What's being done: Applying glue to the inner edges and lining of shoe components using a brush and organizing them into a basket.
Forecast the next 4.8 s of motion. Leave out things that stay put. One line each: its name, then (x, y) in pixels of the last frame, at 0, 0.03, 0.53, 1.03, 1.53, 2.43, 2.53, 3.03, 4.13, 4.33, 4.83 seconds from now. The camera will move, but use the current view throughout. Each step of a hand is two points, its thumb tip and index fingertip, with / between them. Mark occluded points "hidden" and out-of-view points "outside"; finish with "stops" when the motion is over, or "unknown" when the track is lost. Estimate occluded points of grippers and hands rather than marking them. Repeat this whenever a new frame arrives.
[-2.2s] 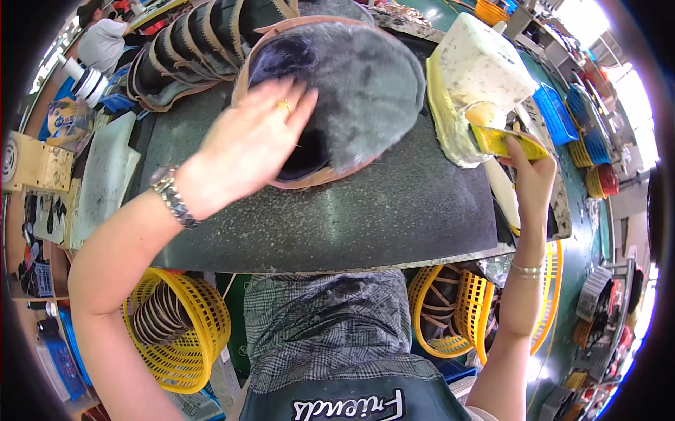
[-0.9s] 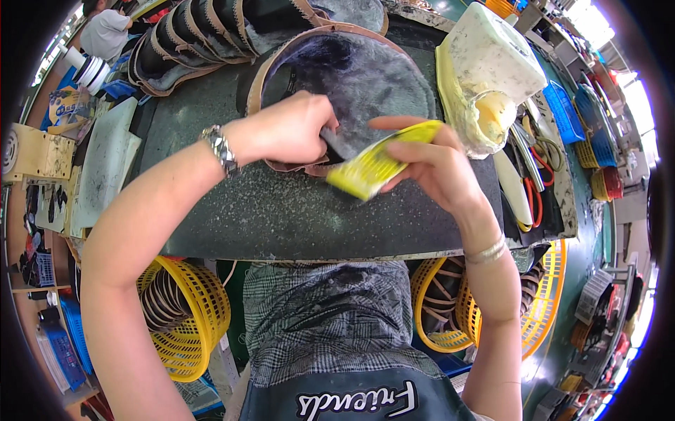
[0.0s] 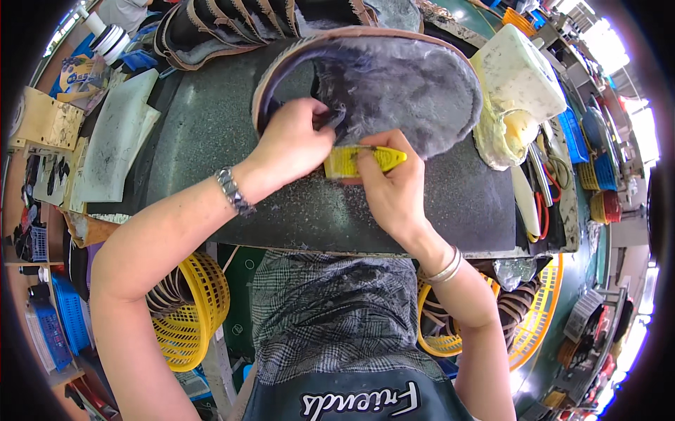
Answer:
yellow glue brush: (362, 161) (366, 165) (518, 163) stops
fur-lined black shoe upper: (367, 95) (368, 93) (383, 83) (347, 21) (394, 6) (398, 71) (355, 107) (140, 345) (214, 330) stops
stack of black shoe uppers: (253, 23) (253, 23) (253, 23) (253, 23) (266, 10) (185, 21) (116, 98) (119, 331) (161, 320) (152, 315) (152, 315)
yellow plastic basket: (188, 308) (188, 308) (188, 308) (188, 308) (188, 308) (188, 308) (188, 308) (188, 308) (189, 289) (186, 291) (182, 294)
left hand: (318, 130)/(323, 117) (317, 136)/(328, 119) (307, 138)/(342, 127) (181, 90)/(153, 76) (211, 48)/(178, 53) (118, 73)/(104, 55) (78, 141)/(67, 121) (123, 345)/(117, 338) (146, 301)/(131, 303) (157, 278)/(139, 269) (171, 261)/(172, 258)
right hand: (375, 150)/(376, 143) (376, 156)/(375, 149) (508, 178)/(524, 132) (334, 48)/(349, 36) outside (321, 19)/(327, 11) (255, 81)/(274, 44) (133, 356)/(135, 342) (212, 252)/(202, 229) (210, 254)/(201, 230) (205, 256)/(195, 232)

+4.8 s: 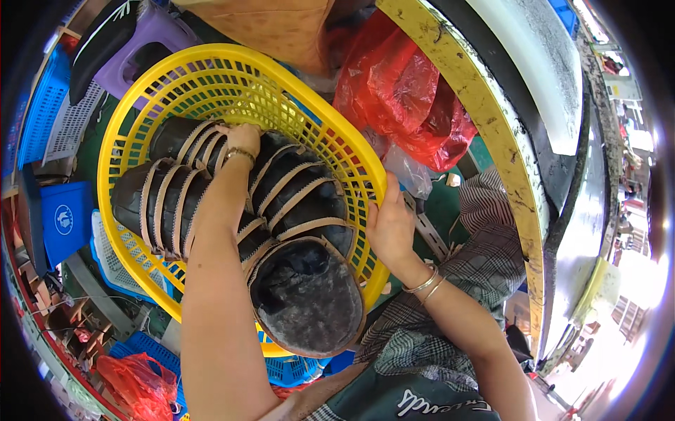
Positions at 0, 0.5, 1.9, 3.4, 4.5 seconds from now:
fur-lined black shoe upper: (306, 295) (306, 295) (269, 238) hidden hidden
stack of black shoe uppers: (200, 219) (200, 219) (179, 202) hidden hidden
yellow plastic basket: (245, 198) (240, 198) (209, 186) hidden hidden
stack of black shoe uppers: hidden hidden hidden (503, 400) (464, 365)
left hand: (251, 139)/(251, 134) (253, 128)/(259, 121) (252, 183)/(273, 167) (510, 343)/(508, 340) (488, 353)/(495, 354)
right hand: (373, 207)/(393, 174) (369, 208)/(388, 173) (316, 180)/(335, 140) (492, 383)/(490, 377) (457, 377)/(451, 377)

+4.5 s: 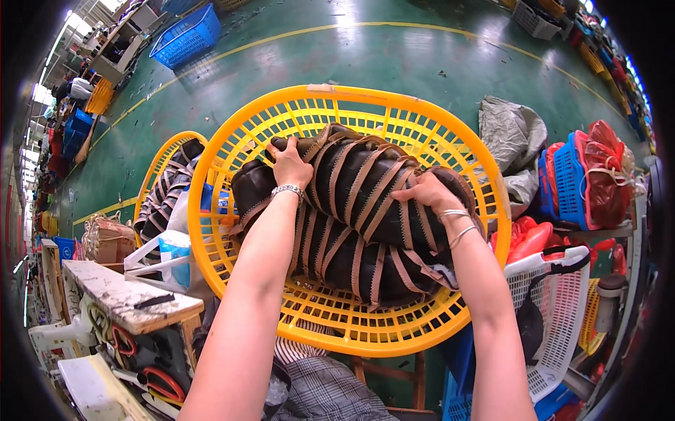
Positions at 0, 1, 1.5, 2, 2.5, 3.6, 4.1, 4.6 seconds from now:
stack of black shoe uppers: (364, 189) hidden outside outside stops

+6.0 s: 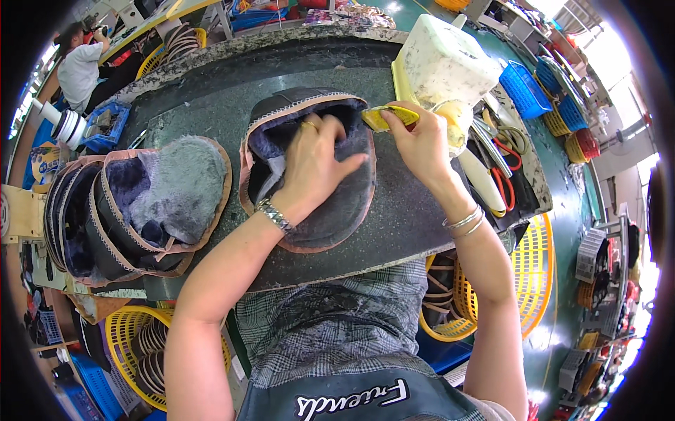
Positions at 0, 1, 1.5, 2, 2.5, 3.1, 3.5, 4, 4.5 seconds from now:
yellow glue brush: (389, 117) (475, 129) (484, 151) (413, 169) (348, 168) (323, 159) (385, 208) (372, 191) (321, 218)
fur-lined black shoe upper: (309, 168) (279, 144) (305, 113) (310, 117) (302, 122) (303, 121) (305, 122) (308, 126) (287, 136)
left hand: (361, 154)/(346, 125) (326, 203)/(342, 174) (251, 101)/(272, 66) (299, 136)/(294, 126) (287, 153)/(288, 141) (284, 151)/(285, 143) (286, 148)/(285, 144) (279, 169)/(287, 152) (247, 172)/(240, 169)
right hand: (386, 115)/(387, 110) (470, 124)/(470, 118) (488, 143)/(484, 144) (420, 159)/(412, 152) (353, 171)/(349, 159) (325, 158)/(324, 154) (373, 201)/(351, 179) (345, 185)/(317, 165) (311, 208)/(275, 189)

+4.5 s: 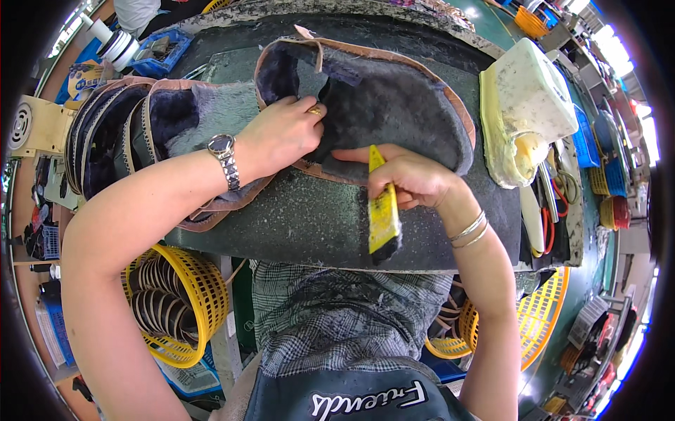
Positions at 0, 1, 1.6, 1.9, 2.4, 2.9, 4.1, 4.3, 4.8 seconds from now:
yellow glue brush: (382, 205) (494, 187) (523, 194) (556, 169) (542, 167) (528, 203) (542, 192) (533, 196) (419, 129)
fur-lined black shoe upper: (364, 111) (385, 74) (199, 42) stops
fur-lined black shoe upper: (206, 126) (206, 126) (222, 150) (371, 110) (386, 134) (370, 136) (372, 76) (354, 66) (351, 63)
left hand: (314, 134)/(308, 129) (306, 38)/(330, 10) (176, 196)/(195, 187) (275, 134)/(283, 124) (445, 141)/(438, 92) (438, 138)/(439, 131) (331, 84)/(359, 55) (350, 121)/(348, 97) (348, 92)/(333, 91)
right hand: (379, 193)/(341, 161) (509, 182)/(505, 173) (540, 192)/(536, 181) (563, 164)/(561, 158) (550, 160)/(544, 154) (532, 203)/(531, 185) (552, 187)/(546, 183) (548, 191)/(541, 185) (426, 137)/(422, 120)

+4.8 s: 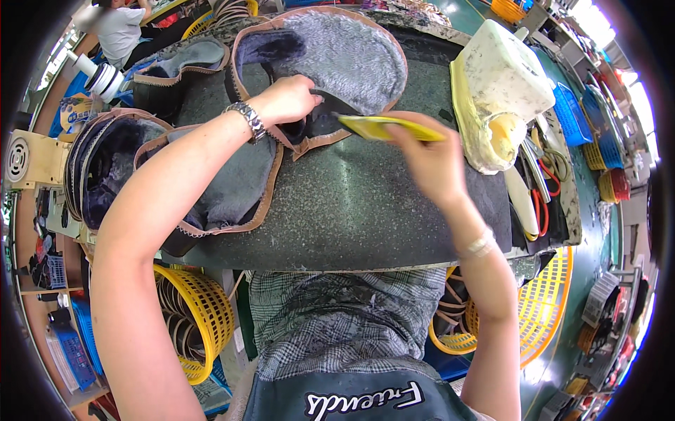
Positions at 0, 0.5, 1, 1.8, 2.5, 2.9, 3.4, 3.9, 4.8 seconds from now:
yellow glue brush: (386, 127) (316, 134) (318, 158) (422, 161) (446, 189) (452, 198) (526, 178) (532, 161) (449, 177)
fur-lined black shoe upper: (319, 74) (305, 76) (308, 78) (340, 78) (196, 55) (210, 61) (211, 55) stops
fur-lined black shoe upper: (219, 184) (219, 184) (219, 184) (219, 184) (219, 184) (219, 184) (240, 154) (342, 156) (338, 146)
left hand: (319, 102)/(305, 103) (282, 118)/(279, 114) (274, 106)/(270, 95) (278, 82)/(292, 54) (152, 85)/(148, 84) (167, 60)/(162, 25) (179, 224)/(178, 215) (350, 186)/(349, 126) (381, 128)/(387, 135)
right hand: (394, 134)/(388, 118) (323, 137)/(318, 128) (324, 137)/(308, 130) (429, 151)/(422, 143) (462, 181)/(455, 173) (469, 188)/(463, 180) (546, 185)/(544, 172) (533, 152)/(532, 150) (455, 169)/(457, 160)

